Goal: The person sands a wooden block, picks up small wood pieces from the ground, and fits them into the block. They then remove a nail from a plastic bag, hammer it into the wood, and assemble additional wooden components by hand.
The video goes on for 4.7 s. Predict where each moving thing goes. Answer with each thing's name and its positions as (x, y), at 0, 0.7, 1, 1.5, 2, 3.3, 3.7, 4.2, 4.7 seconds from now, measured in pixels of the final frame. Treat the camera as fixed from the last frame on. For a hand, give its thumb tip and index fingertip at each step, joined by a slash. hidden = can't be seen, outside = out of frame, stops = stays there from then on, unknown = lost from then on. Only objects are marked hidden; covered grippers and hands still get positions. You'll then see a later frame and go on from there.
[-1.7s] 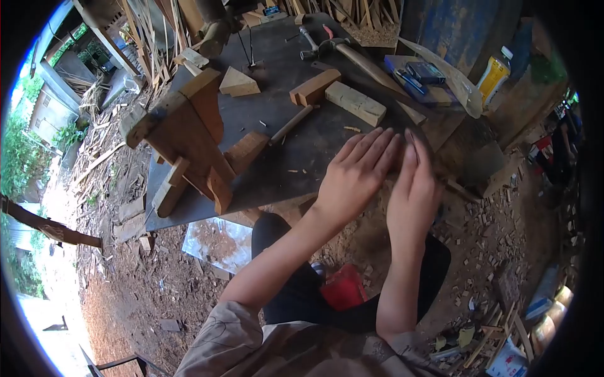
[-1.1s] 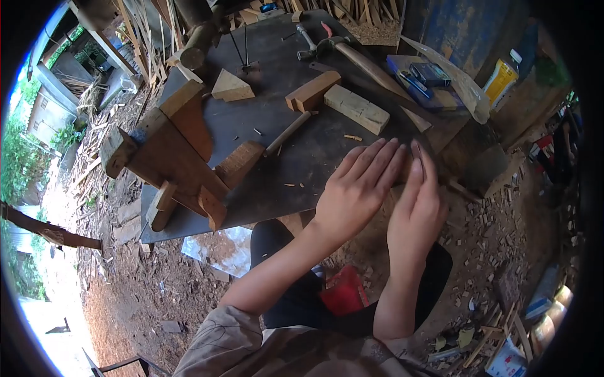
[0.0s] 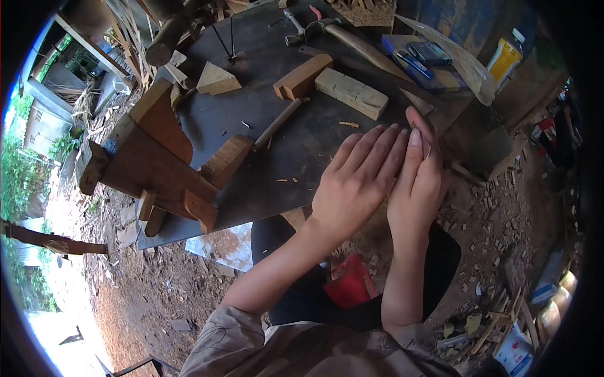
sandpaper piece with green backing: (426, 145) (431, 168) (431, 163) (426, 137) hidden hidden hidden hidden hidden
left hand: (387, 172)/(401, 131) (386, 168)/(402, 133) (388, 166)/(403, 134) (391, 167)/(405, 133) (390, 167)/(403, 131) (387, 174)/(413, 134) (383, 173)/(410, 136) (387, 175)/(412, 142) (386, 174)/(411, 137)
right hand: (417, 137)/(413, 114) (420, 157)/(417, 133) (423, 147)/(415, 125) (417, 131)/(412, 111) (426, 150)/(424, 126) (423, 173)/(426, 149) (428, 180)/(428, 157) (430, 171)/(429, 152) (433, 163)/(428, 148)

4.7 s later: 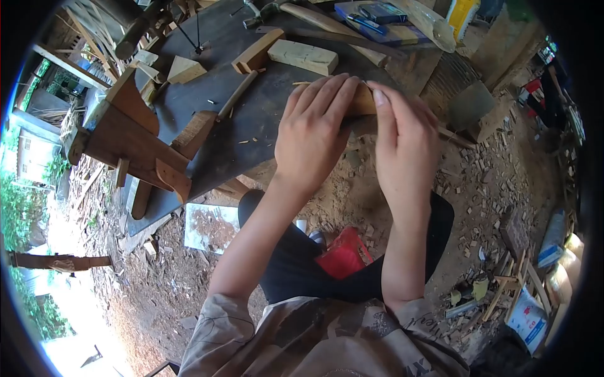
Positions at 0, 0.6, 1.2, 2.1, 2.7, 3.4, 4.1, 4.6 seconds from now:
orange-brown wooden block: (359, 100) (334, 101) (361, 99) (361, 101) (360, 102) (345, 104) (329, 97) (331, 113)
sandpaper piece with green backing: hidden hidden hidden hidden (391, 85) (424, 121) (424, 134) (418, 136)
left hand: (342, 122)/(356, 79) (343, 116)/(342, 81) (339, 123)/(351, 79) (339, 122)/(352, 79) (343, 124)/(357, 78) (320, 129)/(307, 88) (300, 118)/(296, 90) (305, 121)/(295, 82)
right hand: (380, 97)/(373, 85) (366, 90)/(360, 78) (376, 102)/(373, 87) (385, 89)/(379, 81) (400, 82)/(393, 79) (445, 121)/(422, 108) (448, 131)/(422, 120) (441, 132)/(416, 123)

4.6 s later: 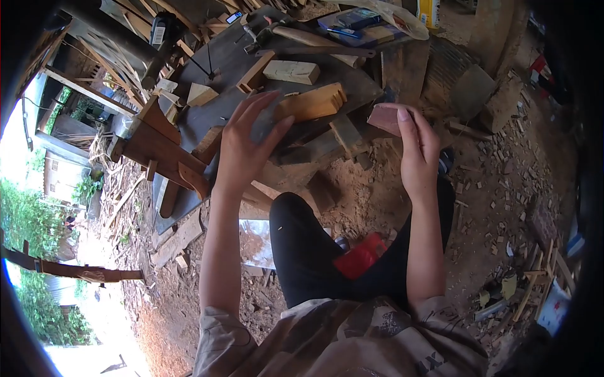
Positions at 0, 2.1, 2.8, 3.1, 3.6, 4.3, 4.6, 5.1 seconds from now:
small square wood piece: hidden hidden hidden hidden (505, 190) (505, 190) (485, 159) hidden

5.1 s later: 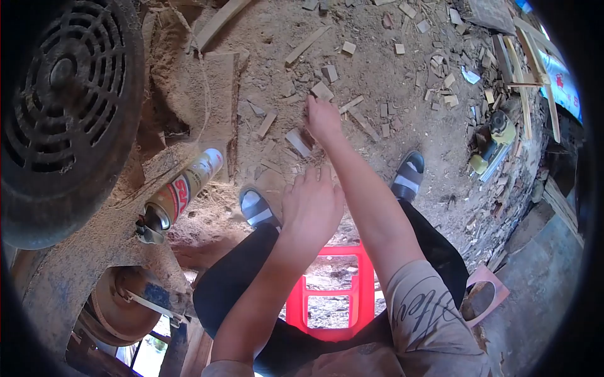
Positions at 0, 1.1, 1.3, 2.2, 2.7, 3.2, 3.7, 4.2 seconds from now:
small square wood piece: hidden hidden hidden hidden (387, 85) (392, 104) (402, 105) (399, 122)
small square wood piece: (408, 10) (408, 10) (408, 10) (404, 13) (401, 80) (414, 105) (411, 115) (408, 127)
left hand: (337, 187)/(324, 172) (369, 154)/(355, 136) (368, 147)/(357, 131) (372, 91)/(371, 91) (382, 67)/(390, 85) (387, 85)/(398, 100) (395, 108)/(391, 106) (391, 115)/(398, 119)
right hand: (307, 117)/(310, 104) (376, 72)/(378, 72) (394, 61)/(404, 57) (403, 22)/(417, 14) (402, 92)/(400, 74) (413, 104)/(405, 109) (418, 117)/(411, 119) (410, 131)/(405, 121)

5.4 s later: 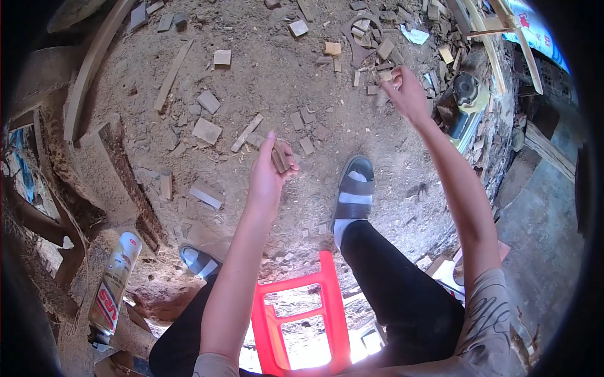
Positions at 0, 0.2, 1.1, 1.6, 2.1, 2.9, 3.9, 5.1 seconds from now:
small square wood piece: (277, 160) (274, 161) (277, 178) (308, 371) (294, 376) outside outside (221, 367)
small square wood piece: (282, 156) (279, 158) (282, 177) hidden hidden outside outside (227, 372)
small pale wood piece: (385, 75) (376, 89) (385, 122) hidden hidden outside outside hidden
left hand: (267, 133)/(286, 151) (263, 134)/(283, 151) (249, 164)/(288, 166) outside outside outside outside outside
right hand: (380, 83)/(393, 75) (373, 95)/(385, 85) (374, 141)/(382, 123) outside outside outside outside outside

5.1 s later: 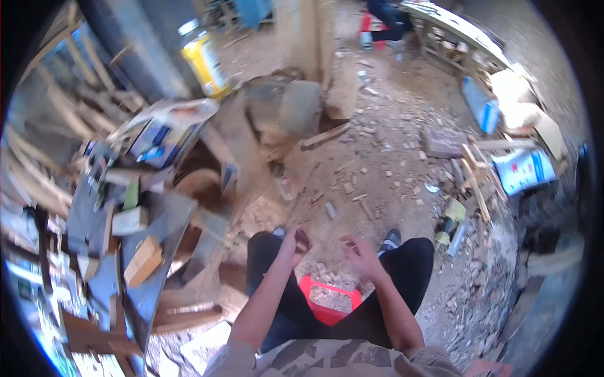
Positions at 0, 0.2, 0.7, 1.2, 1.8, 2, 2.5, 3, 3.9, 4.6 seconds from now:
small square wood piece: (301, 242) (298, 240) (244, 251) (231, 251) (156, 202) stops
small square wood piece: (301, 247) (301, 244) (275, 250) (235, 257) (153, 214) (154, 218) (154, 218) (154, 218) (154, 218) hidden
small pale wood piece: hidden hidden hidden (226, 265) (155, 222) (158, 232) (158, 232) (158, 232) (158, 232) hidden
left hand: (299, 225)/(303, 232) (291, 225)/(297, 235) (209, 234)/(230, 234) (186, 249)/(209, 233) (192, 259)/(210, 249) (195, 261)/(213, 251) (257, 236)/(292, 227) (303, 227)/(338, 217) (191, 275)/(199, 245) (149, 272)/(130, 257)
right hand: (344, 248)/(342, 241) (340, 245)/(336, 238) (241, 275)/(210, 254) (215, 275)/(187, 261) (152, 235)/(130, 209) (172, 234)/(149, 210) (288, 278)/(273, 250) (306, 277)/(297, 246) (309, 232)/(311, 204) (161, 240)/(145, 231)

